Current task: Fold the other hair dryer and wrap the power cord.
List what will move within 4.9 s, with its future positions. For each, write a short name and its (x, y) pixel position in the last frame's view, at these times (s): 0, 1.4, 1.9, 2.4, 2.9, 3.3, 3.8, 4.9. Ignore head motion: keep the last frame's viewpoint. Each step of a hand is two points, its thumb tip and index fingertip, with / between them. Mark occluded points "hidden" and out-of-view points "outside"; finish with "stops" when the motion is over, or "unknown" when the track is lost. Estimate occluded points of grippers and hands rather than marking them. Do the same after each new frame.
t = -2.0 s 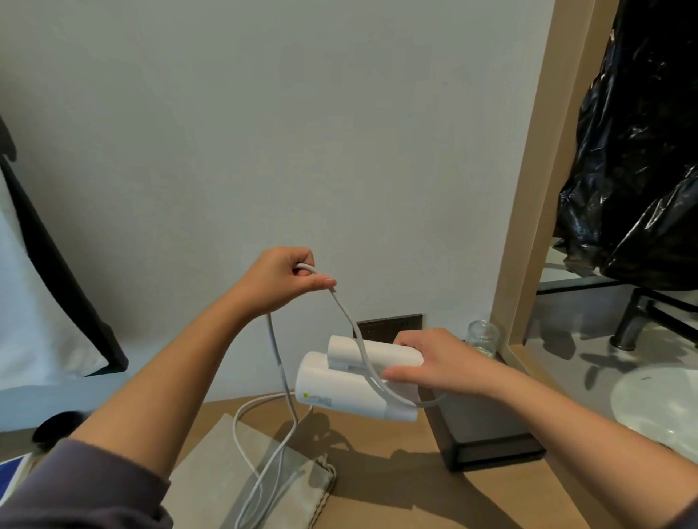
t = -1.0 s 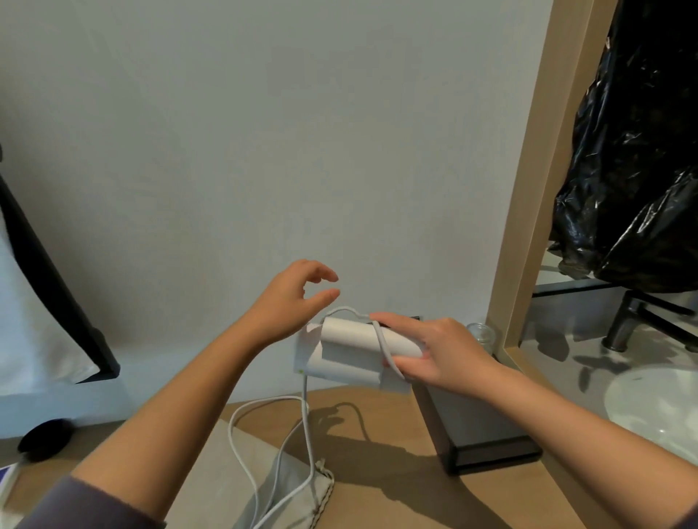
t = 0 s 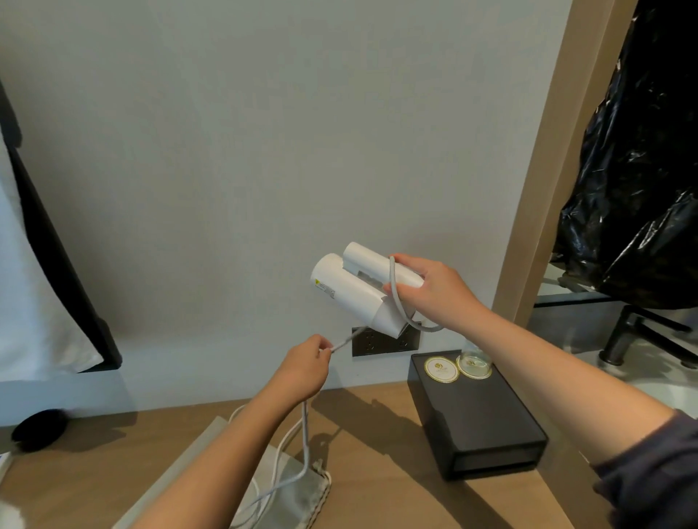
white hair dryer with cord: (365, 289) (336, 384) (354, 378) (357, 373) (365, 376) (370, 370) (373, 326) (382, 294)
left hand: (327, 345)/(332, 350) (339, 331)/(338, 338) (340, 328)/(341, 322) (348, 361)/(347, 344) (355, 362)/(357, 340) (361, 362)/(361, 335) (326, 320)/(311, 289) (348, 345)/(344, 363)
right hand: (389, 282)/(384, 259) (369, 385)/(347, 333) (381, 379)/(359, 337) (379, 360)/(353, 333) (372, 380)/(361, 338) (379, 384)/(365, 328) (403, 326)/(391, 287) (399, 295)/(406, 262)

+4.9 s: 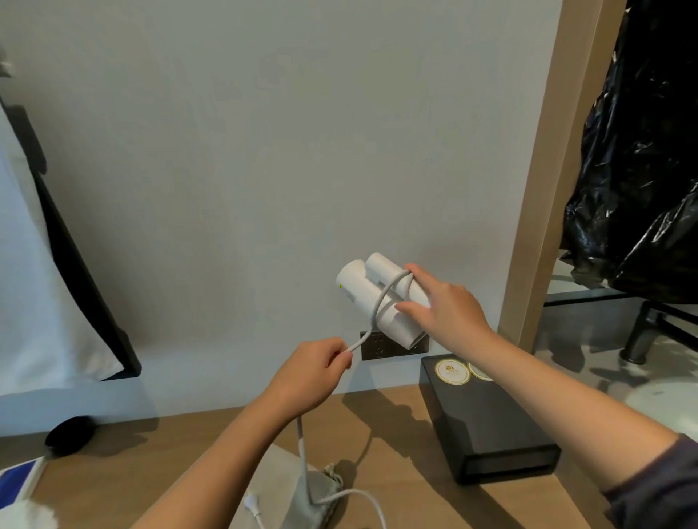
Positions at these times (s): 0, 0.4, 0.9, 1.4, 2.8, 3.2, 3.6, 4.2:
white hair dryer with cord: (383, 298) (380, 307) (375, 314) (368, 369) (364, 343) (365, 305) (363, 265) (369, 254)
left hand: (349, 348)/(347, 366) (345, 362)/(342, 377) (349, 356)/(340, 366) (348, 330)/(334, 341) (320, 334)/(325, 336) (332, 360)/(338, 363) (371, 353)/(362, 314) (388, 335)/(397, 335)
right hand: (399, 298)/(405, 265) (395, 299)/(400, 273) (390, 310)/(395, 280) (380, 369)/(361, 333) (379, 342)/(376, 305) (392, 297)/(390, 270) (392, 247)/(386, 255) (401, 235)/(400, 254)

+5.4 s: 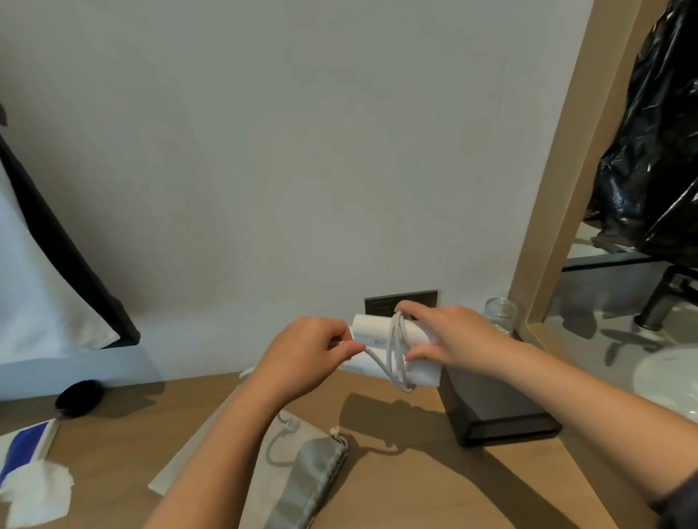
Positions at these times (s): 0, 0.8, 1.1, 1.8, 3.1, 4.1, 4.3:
white hair dryer with cord: (390, 349) (369, 387) (372, 365) (365, 260) (387, 279) (372, 394) (372, 406)
left hand: (362, 339)/(342, 354) (357, 324)/(349, 322) (360, 305)/(360, 298) (346, 341)/(346, 351) (367, 333)/(363, 354) (356, 306)/(347, 291) (378, 297)/(373, 278)
right hand: (401, 349)/(394, 302) (397, 391)/(364, 347) (394, 374)/(370, 327) (385, 244)/(375, 205) (399, 270)/(396, 227) (394, 399)/(357, 331) (392, 404)/(355, 352)

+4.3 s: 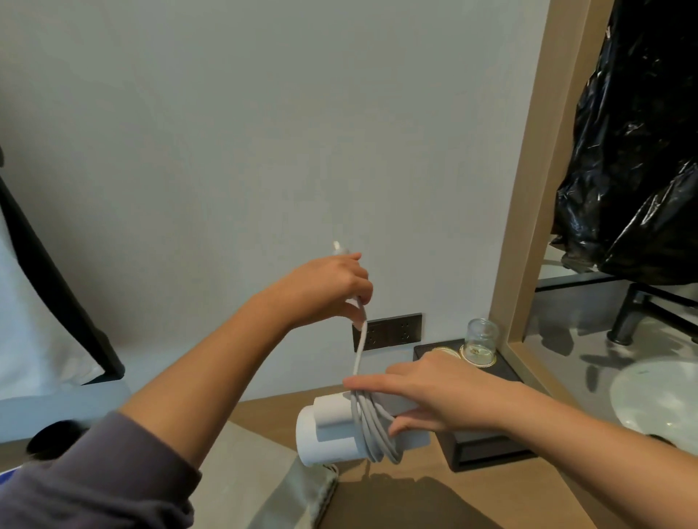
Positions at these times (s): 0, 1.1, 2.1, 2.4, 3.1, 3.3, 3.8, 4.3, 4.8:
white hair dryer with cord: (361, 426) (332, 310) (350, 362) (348, 431) (349, 475) (353, 474) (358, 469) (360, 452) (361, 442)
left hand: (364, 320)/(359, 302) (302, 363)/(299, 367) (369, 435)/(375, 433) (366, 498)/(373, 483) outside/(384, 519) outside outside (361, 518)/(376, 518) (366, 502)/(370, 521)
right hand: (381, 424)/(343, 374) (358, 291)/(364, 272) (378, 355)/(375, 361) (374, 423)/(378, 416) (365, 479)/(376, 461) (369, 480)/(381, 461) (376, 476)/(388, 454) (376, 471)/(392, 449) (375, 459)/(385, 449)

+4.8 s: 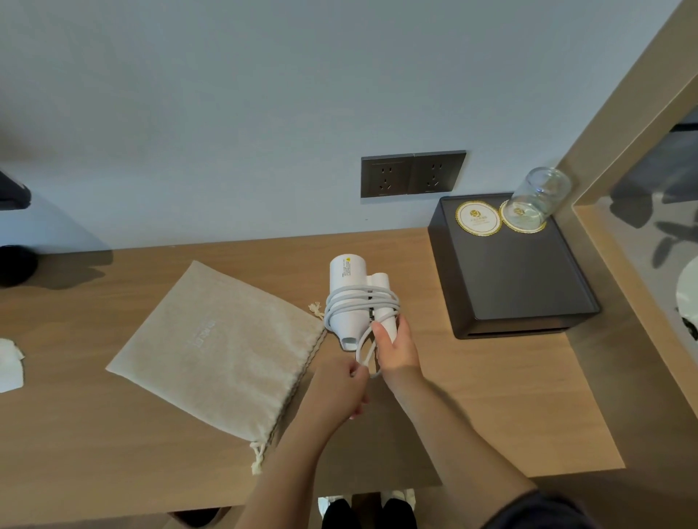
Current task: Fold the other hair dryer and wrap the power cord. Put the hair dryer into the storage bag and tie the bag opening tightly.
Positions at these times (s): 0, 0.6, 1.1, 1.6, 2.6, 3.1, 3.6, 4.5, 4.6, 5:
white hair dryer with cord: (359, 302) (365, 297) (365, 297) (363, 305) (342, 382) (348, 369) (330, 380) (332, 396) (332, 396) hidden
beige drawstring storage bag: (218, 349) (214, 347) (196, 353) (203, 349) (257, 310) (300, 311) (302, 315) (292, 334) (291, 333) (288, 329)
left hand: (359, 368)/(361, 384) (283, 397)/(273, 398) (244, 360)/(241, 372) (250, 347)/(246, 355) (331, 313)/(318, 315) (354, 334)/(341, 336) (321, 354)/(323, 348) (292, 417)/(287, 411) (290, 419)/(291, 412) (272, 413)/(266, 413)
right hand: (372, 322)/(385, 311) (383, 325)/(385, 315) (396, 328)/(420, 308) (389, 328)/(386, 327) (375, 383)/(363, 373) (371, 371)/(360, 379) (340, 363)/(333, 363) (343, 406)/(343, 328) (338, 398)/(330, 329) (334, 378)/(357, 315)

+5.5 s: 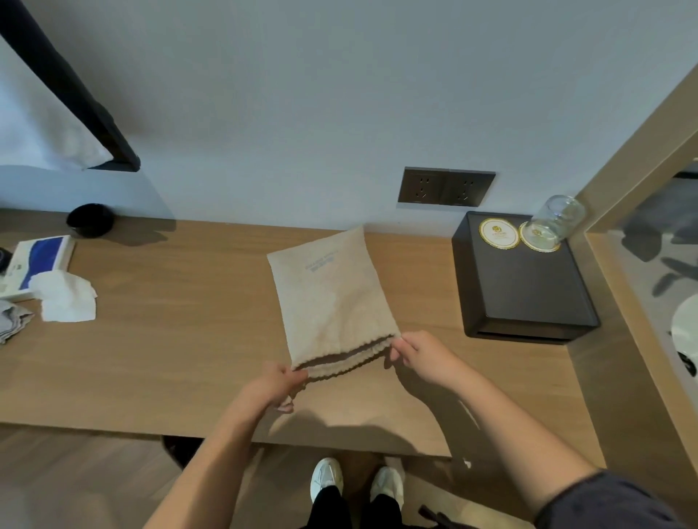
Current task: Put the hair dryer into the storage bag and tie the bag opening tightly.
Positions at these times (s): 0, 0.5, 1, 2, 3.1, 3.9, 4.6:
beige drawstring storage bag: (330, 302) (336, 287) (336, 288) (338, 295) (341, 298) (362, 330) (381, 311)
left hand: (306, 374)/(300, 385) (263, 321)/(249, 344) (229, 320)/(236, 346) (324, 340)/(307, 370) (333, 348)/(323, 378) (345, 242)/(317, 274) (349, 251)/(313, 285)
right hand: (394, 337)/(392, 361) (433, 297)/(438, 315) (463, 295)/(468, 307) (389, 327)/(410, 360) (386, 354)/(397, 375) (375, 243)/(388, 283) (427, 253)/(478, 292)

